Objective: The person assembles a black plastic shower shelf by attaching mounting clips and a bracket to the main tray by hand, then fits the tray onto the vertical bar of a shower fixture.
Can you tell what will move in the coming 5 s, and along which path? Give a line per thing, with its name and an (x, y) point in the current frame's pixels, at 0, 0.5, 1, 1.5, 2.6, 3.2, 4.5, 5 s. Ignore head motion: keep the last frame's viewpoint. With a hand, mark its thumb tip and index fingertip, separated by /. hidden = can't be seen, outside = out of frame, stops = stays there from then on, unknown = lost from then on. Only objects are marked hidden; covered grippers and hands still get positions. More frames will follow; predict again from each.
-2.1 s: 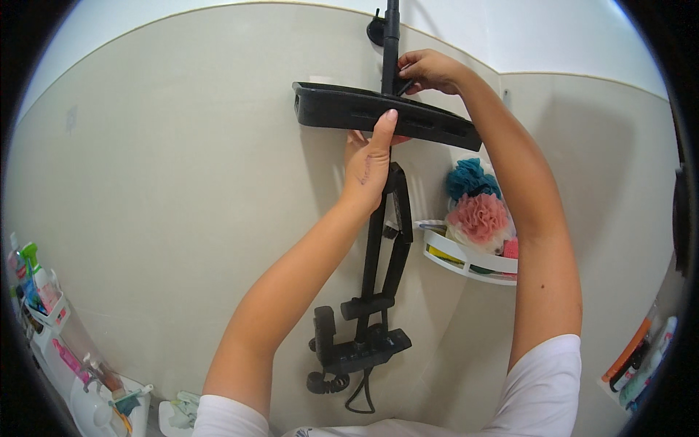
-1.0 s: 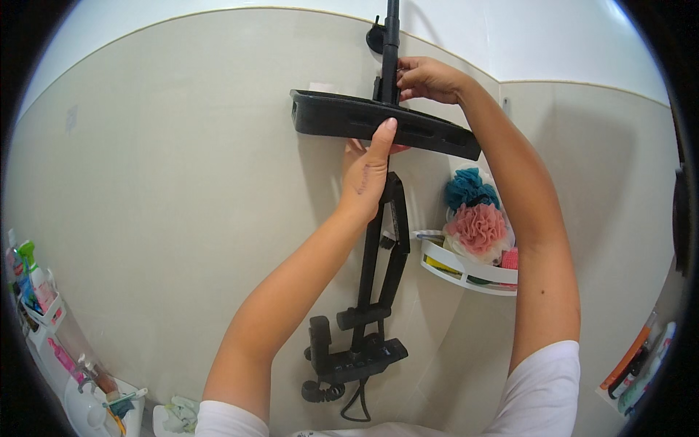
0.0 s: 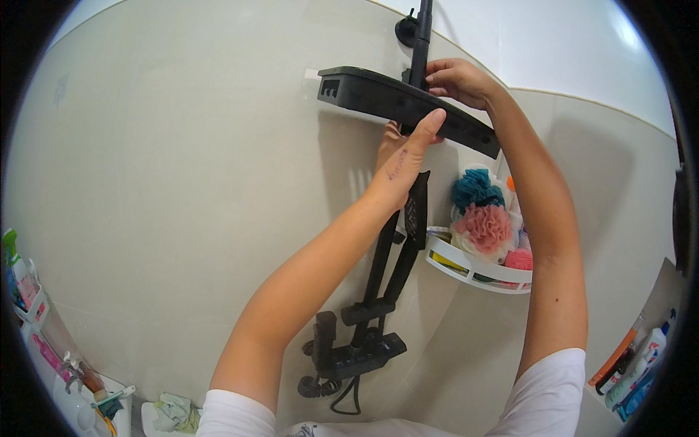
black plastic shower tray: (408, 107) (407, 103) (406, 102) (407, 103) (406, 104) (408, 106) (409, 168) (329, 323)
black mounting bracket: (408, 76) (407, 75) (408, 81) (407, 82) (408, 82) (430, 89) (453, 121) (383, 246)
left hand: (438, 114)/(429, 135) (439, 109)/(431, 129) (440, 106)/(433, 124) (439, 106)/(435, 130) (440, 109)/(437, 135) (439, 111)/(437, 132) (467, 210)/(455, 211) (368, 360)/(365, 334)
right hand: (428, 77)/(416, 75) (429, 79)/(413, 74) (430, 80)/(414, 79) (426, 82)/(411, 79) (429, 80)/(413, 81) (436, 75)/(426, 78) (462, 123)/(463, 105) (407, 240)/(388, 213)

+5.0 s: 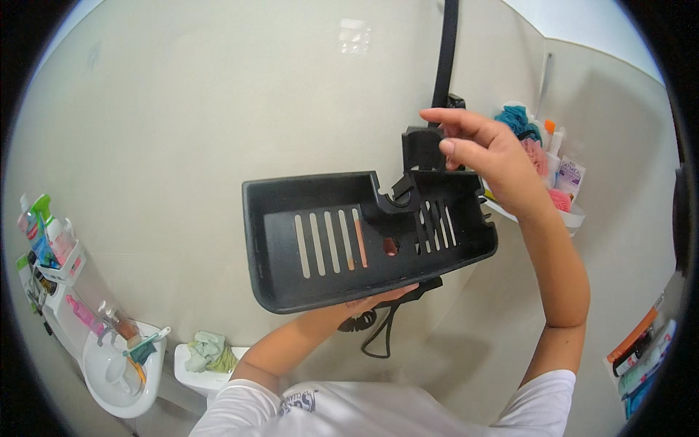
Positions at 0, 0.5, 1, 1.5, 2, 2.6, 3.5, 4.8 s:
black plastic shower tray: (369, 238) (352, 287) (341, 306) (334, 306) (341, 305) (341, 307) (338, 300) (400, 108)
black mounting bracket: (424, 149) (371, 231) (363, 240) (341, 255) (350, 253) (356, 252) (341, 258) (439, 27)
left hand: (405, 278)/(404, 253) (374, 305)/(374, 285) (366, 320)/(365, 297) (360, 327)/(358, 303) (359, 329)/(356, 302) (357, 332)/(354, 304) (359, 338)/(354, 306) (434, 129)/(429, 143)
right hand: (446, 141)/(428, 120) (391, 234)/(373, 216) (386, 246)/(384, 221) (360, 259)/(353, 240) (379, 249)/(355, 246) (372, 247)/(345, 230) (359, 253)/(341, 239) (446, 18)/(430, 9)

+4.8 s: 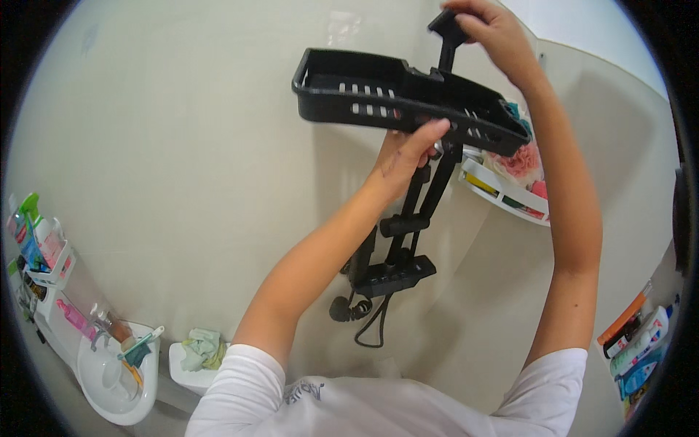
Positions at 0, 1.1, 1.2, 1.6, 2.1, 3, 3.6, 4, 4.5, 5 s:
black plastic shower tray: (410, 102) (444, 65) (444, 62) (444, 65) (444, 66) (444, 56) (444, 58) (445, 57) (446, 58) (438, 55)
black mounting bracket: (449, 27) (462, 31) (455, 31) (445, 30) (445, 35) (445, 38) (442, 38) (443, 44) hidden hidden
left hand: (442, 123)/(435, 136) (499, 72)/(488, 86) (498, 67)/(489, 83) (498, 73)/(491, 90) (497, 79)/(493, 95) (494, 63)/(489, 76) (494, 70)/(490, 79) (493, 68)/(490, 81) (488, 67)/(485, 80) (448, 93)/(445, 94)
right hand: (457, 20)/(441, 10) (465, 17)/(456, 15) (460, 21)/(451, 21) (453, 23)/(444, 22) (466, 38)/(444, 28) (464, 39)/(451, 33) (463, 42)/(444, 31) (468, 45)/(452, 45) (468, 43)/(459, 48) (482, 65)/(471, 56)

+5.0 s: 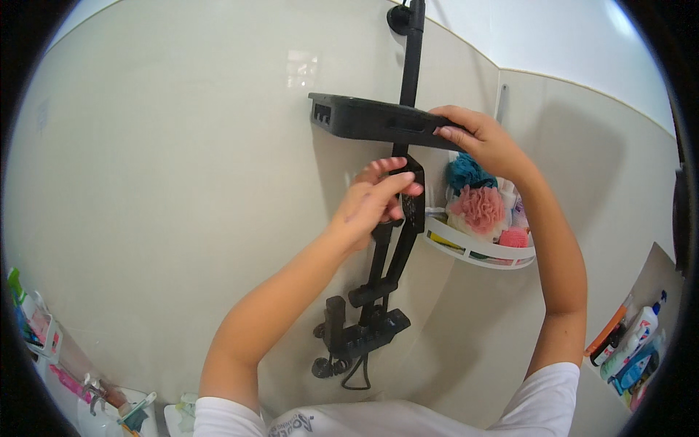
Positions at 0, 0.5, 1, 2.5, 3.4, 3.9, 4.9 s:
thin black mounting clip: hidden (360, 231) hidden hidden hidden (362, 169) (382, 142)
left hand: (406, 171)/(404, 166) (307, 135)/(323, 104) (477, 12)/(454, 28) (374, 108)/(371, 99) (363, 31)/(357, 36) (369, 167)/(363, 166) (405, 138)/(399, 149)
right hand: (443, 132)/(431, 120) (412, 227)/(403, 193) (453, 29)/(447, 24) (458, 122)/(450, 112) (428, 95)/(424, 94) (420, 124)/(408, 112) (419, 108)/(412, 103)

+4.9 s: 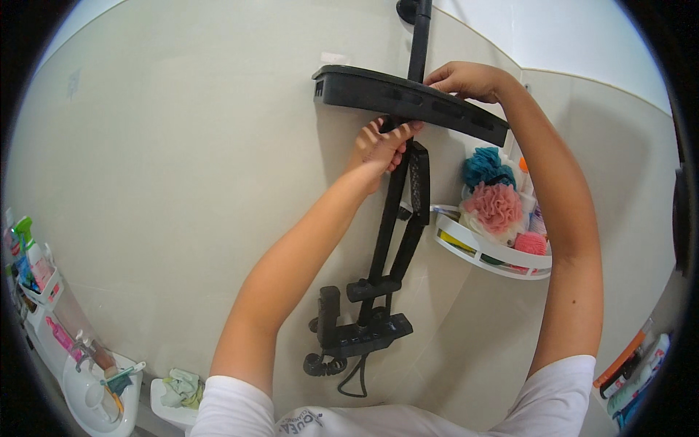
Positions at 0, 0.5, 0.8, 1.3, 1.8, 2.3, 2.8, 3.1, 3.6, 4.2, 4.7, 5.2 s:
black plastic shower tray: (412, 101) (408, 101) (408, 99) (407, 99) (408, 100) (405, 92) (410, 95) (408, 96) (406, 90) (412, 94) (421, 90) (270, 296)
black mounting bracket: hidden hidden hidden hidden hidden hidden hidden hidden (407, 69) (480, 67) (477, 69) (383, 329)
thin black mounting clip: (388, 127) (383, 130) (386, 121) (384, 160) (360, 41) (397, 87) (432, 141) (423, 141) (433, 140) (429, 138) hidden hidden
left hand: (411, 122)/(405, 135) (406, 127)/(400, 136) (404, 121)/(396, 130) (397, 140)/(399, 144) (352, 26)/(361, 32) (426, 109)/(415, 128) (438, 106)/(429, 116) (432, 111)/(423, 125) (439, 109)/(430, 118) (435, 108)/(427, 117) (444, 98)/(434, 111) (328, 345)/(315, 298)
right hand: (427, 94)/(423, 92) (418, 92)/(413, 95) (418, 106)/(416, 100) (421, 94)/(411, 92) (421, 91)/(409, 89) (427, 86)/(415, 87) (430, 84)/(414, 86) (427, 80)/(413, 83) (427, 68)/(415, 69) (490, 59)/(483, 52) (482, 71)/(492, 58) (375, 326)/(387, 278)

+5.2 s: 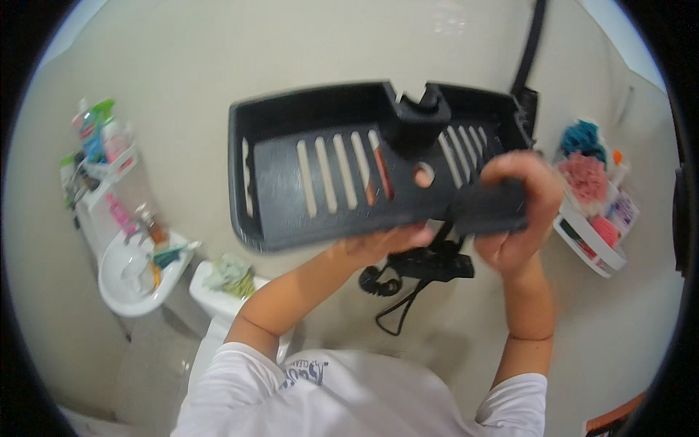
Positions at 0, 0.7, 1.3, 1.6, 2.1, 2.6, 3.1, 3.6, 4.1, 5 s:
black plastic shower tray: (377, 164) (207, 318) (199, 332) (210, 342) (199, 307) (199, 304) (197, 296) (205, 288) (190, 295) (190, 298)
black mounting bracket: (488, 209) (221, 320) (215, 348) (225, 352) (226, 285) (216, 286) (212, 277) (248, 258) (225, 252) hidden
thin black mounting clip: hidden hidden hidden hidden hidden hidden (208, 326) (211, 298) (215, 265) hidden
left hand: (417, 230)/(418, 182) (221, 353)/(221, 314) (205, 335)/(202, 311) (199, 339)/(204, 321) (192, 342)/(201, 309) (194, 341)/(203, 310) (197, 328)/(207, 306) (211, 314)/(216, 291) (202, 329)/(202, 297) (201, 334)/(206, 305)
right hand: (482, 204)/(505, 157) (226, 325)/(217, 313) (220, 346)/(209, 336) (232, 351)/(219, 341) (229, 286)/(225, 275) (228, 287)/(229, 279) (222, 278)/(225, 268) (226, 320)/(217, 311) (227, 266)/(218, 254) (217, 269)/(210, 255)

